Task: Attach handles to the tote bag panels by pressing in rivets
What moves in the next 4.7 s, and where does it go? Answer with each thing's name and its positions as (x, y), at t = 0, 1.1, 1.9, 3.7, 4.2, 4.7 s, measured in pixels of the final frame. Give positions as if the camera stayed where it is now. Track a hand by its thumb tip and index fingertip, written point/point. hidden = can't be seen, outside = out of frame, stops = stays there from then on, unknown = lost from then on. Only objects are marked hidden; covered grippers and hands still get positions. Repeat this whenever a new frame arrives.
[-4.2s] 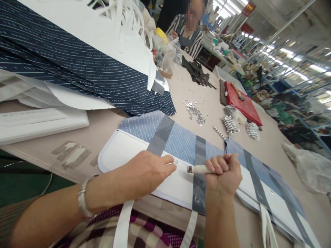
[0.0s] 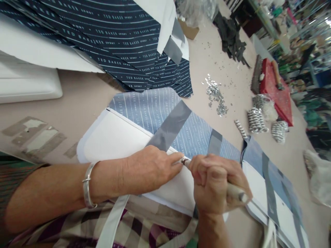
white-handled pressing tool: (217, 181) (213, 181) (180, 150) outside outside (325, 244)
white and navy tote panel with handle: (168, 152) (168, 152) (168, 152) (173, 162) outside (287, 206)
small silver rivet fastener: hidden hidden hidden (153, 156) (165, 154) (181, 174)
small metal washer: (183, 160) (183, 160) hidden (192, 172) hidden hidden
left hand: (173, 171)/(175, 168) (169, 167)/(168, 169) (165, 166)/(165, 171) (191, 173)/(181, 162) (183, 163)/(184, 122) (186, 175)/(209, 127)
right hand: (214, 161)/(203, 163) (231, 160)/(223, 169) (165, 137)/(162, 146) outside outside (312, 232)/(296, 226)

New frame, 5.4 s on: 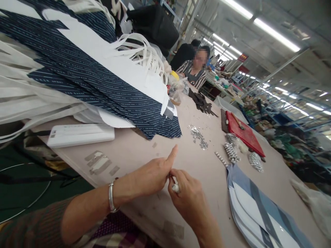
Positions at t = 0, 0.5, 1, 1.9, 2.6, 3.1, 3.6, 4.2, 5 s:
white-handled pressing tool: (175, 186) (173, 175) (186, 154) hidden hidden (235, 226) (202, 217) (188, 220) (182, 223)
white and navy tote panel with handle: (98, 72) (98, 72) (98, 72) (105, 72) (149, 133) (162, 181) (162, 200) (150, 221) (152, 217)
small silver rivet fastener: (170, 175) (166, 165) (174, 150) hidden hidden hidden (186, 209) (172, 217) (169, 218)
left hand: (164, 174)/(176, 147) (163, 167)/(173, 140) (173, 153)/(182, 146) (148, 119)/(146, 117) (191, 195)/(187, 193) (170, 141)/(171, 138) (169, 163)/(168, 155) (170, 187)/(168, 182) (174, 199)/(168, 192)
right hand: (174, 179)/(167, 174) (170, 168)/(164, 164) (177, 149)/(175, 153) unknown

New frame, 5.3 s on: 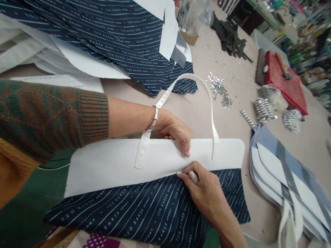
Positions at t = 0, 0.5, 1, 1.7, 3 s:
white-handled pressing tool: (193, 177) (197, 176) (197, 176) (201, 179) (203, 177)
small silver rivet fastener: (179, 173) (179, 172) (179, 172) (181, 177) (186, 172)
left hand: (188, 160)/(180, 154) (190, 161)/(182, 158) (189, 161)/(183, 160) (190, 157)/(185, 161) (185, 155)/(182, 159)
right hand: (181, 174)/(185, 178) (180, 172)/(188, 178) (181, 170)/(187, 177) (183, 176)/(187, 182) (189, 172)/(189, 175)

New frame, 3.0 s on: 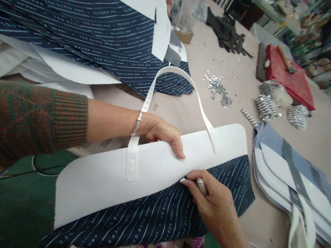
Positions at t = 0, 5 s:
white-handled pressing tool: (202, 186) (211, 114)
right hand: (186, 181)/(187, 184) (211, 114)/(209, 115)

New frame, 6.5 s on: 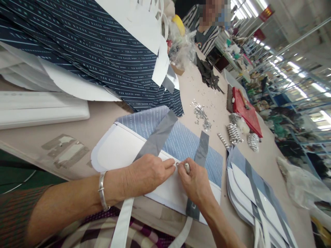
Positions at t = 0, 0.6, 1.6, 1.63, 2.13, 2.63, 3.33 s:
white-handled pressing tool: (188, 169) (192, 179) (198, 170) (198, 170) (206, 168) stops
left hand: (166, 172)/(171, 171) (164, 173)/(177, 169) (167, 173)/(177, 168) (166, 173)/(177, 168) (168, 173)/(176, 169) (168, 173)/(176, 169) (167, 172)/(168, 172)
right hand: (182, 165)/(182, 172) (181, 164)/(185, 174) (218, 160)/(216, 163) (218, 160)/(216, 163) (226, 157)/(220, 161) (225, 161)/(219, 165) (215, 151)/(208, 159)

